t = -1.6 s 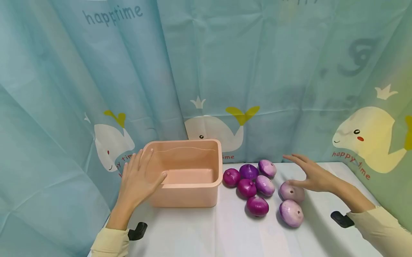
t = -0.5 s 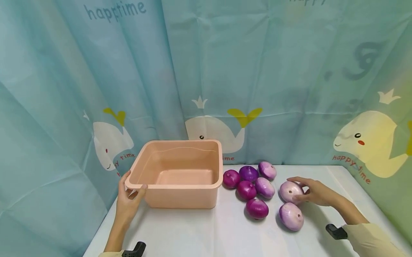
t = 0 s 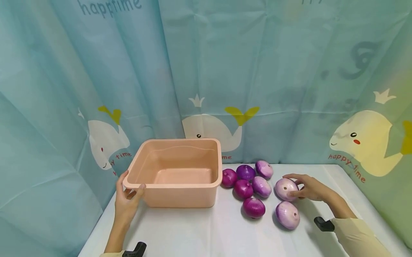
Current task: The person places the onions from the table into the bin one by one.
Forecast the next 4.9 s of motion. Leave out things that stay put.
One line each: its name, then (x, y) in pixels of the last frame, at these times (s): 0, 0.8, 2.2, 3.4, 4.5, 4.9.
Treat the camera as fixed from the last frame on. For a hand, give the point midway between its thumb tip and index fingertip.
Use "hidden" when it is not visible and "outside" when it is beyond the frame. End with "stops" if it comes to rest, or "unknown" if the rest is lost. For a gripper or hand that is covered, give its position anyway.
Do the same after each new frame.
pale purple onion: (286, 190) (286, 183) (276, 132) (188, 151) (196, 178) (196, 178)
right hand: (286, 188) (285, 182) (275, 130) (187, 150) (192, 146) (212, 144)

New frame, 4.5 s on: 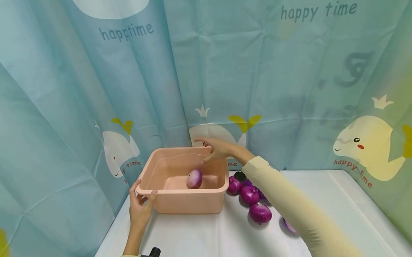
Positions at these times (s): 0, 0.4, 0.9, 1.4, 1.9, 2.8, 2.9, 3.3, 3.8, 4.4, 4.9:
purple and white onion: (267, 174) (267, 174) (267, 174) (267, 174) (268, 175) (271, 176) (271, 175) (275, 164) (277, 144) (275, 140) (248, 142)
right hand: (198, 152) (216, 150) (244, 154) (260, 166) (265, 176) (269, 177) (270, 177) (273, 165) (276, 144) (273, 141) (246, 142)

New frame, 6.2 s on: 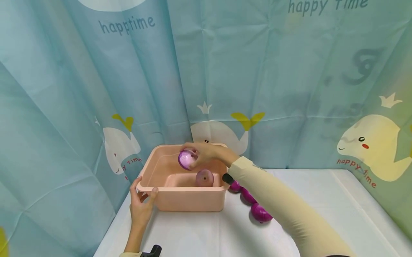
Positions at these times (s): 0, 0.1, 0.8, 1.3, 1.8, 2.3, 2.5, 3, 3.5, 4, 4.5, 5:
purple and white onion: (187, 159) (187, 160) (183, 189) stops
pale purple onion: (296, 220) (296, 220) (296, 220) (296, 220) (296, 220) (296, 220) (296, 220) (296, 220) (295, 218) (293, 217) (295, 183) (289, 155)
right hand: (185, 162) (183, 162) (191, 156) (227, 160) (269, 174) (289, 196) (294, 208) (293, 217) (291, 216) (289, 212) (292, 180) (287, 152)

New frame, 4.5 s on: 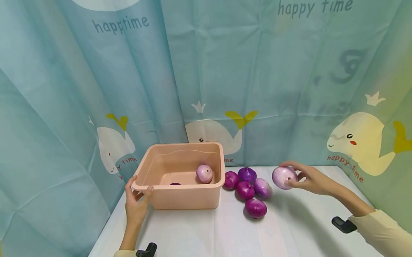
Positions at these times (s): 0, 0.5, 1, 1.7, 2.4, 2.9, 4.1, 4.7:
pale purple onion: (285, 177) (279, 150) (278, 138) (261, 134) (203, 143) (188, 152) hidden hidden
right hand: (284, 177) (279, 149) (278, 136) (259, 132) (199, 143) (185, 153) (185, 152) (203, 149)

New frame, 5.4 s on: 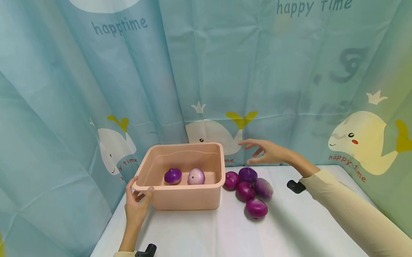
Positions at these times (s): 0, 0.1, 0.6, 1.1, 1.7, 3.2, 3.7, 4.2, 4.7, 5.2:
pale purple onion: (263, 188) (263, 188) (263, 188) (263, 188) (263, 188) (268, 159) (265, 144) (262, 143) (248, 142) (216, 142)
right hand: (243, 154) (246, 156) (258, 171) (263, 183) (262, 186) (265, 159) (263, 145) (260, 144) (245, 143) (211, 144)

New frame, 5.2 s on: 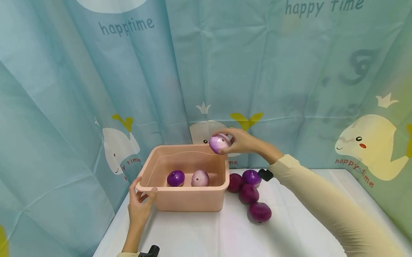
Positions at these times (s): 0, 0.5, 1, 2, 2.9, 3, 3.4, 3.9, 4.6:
pale purple onion: (220, 143) (196, 148) (188, 154) (188, 183) stops
right hand: (216, 145) (192, 151) (183, 157) (193, 152) (223, 156) (227, 156) (243, 163) (253, 174) (252, 177)

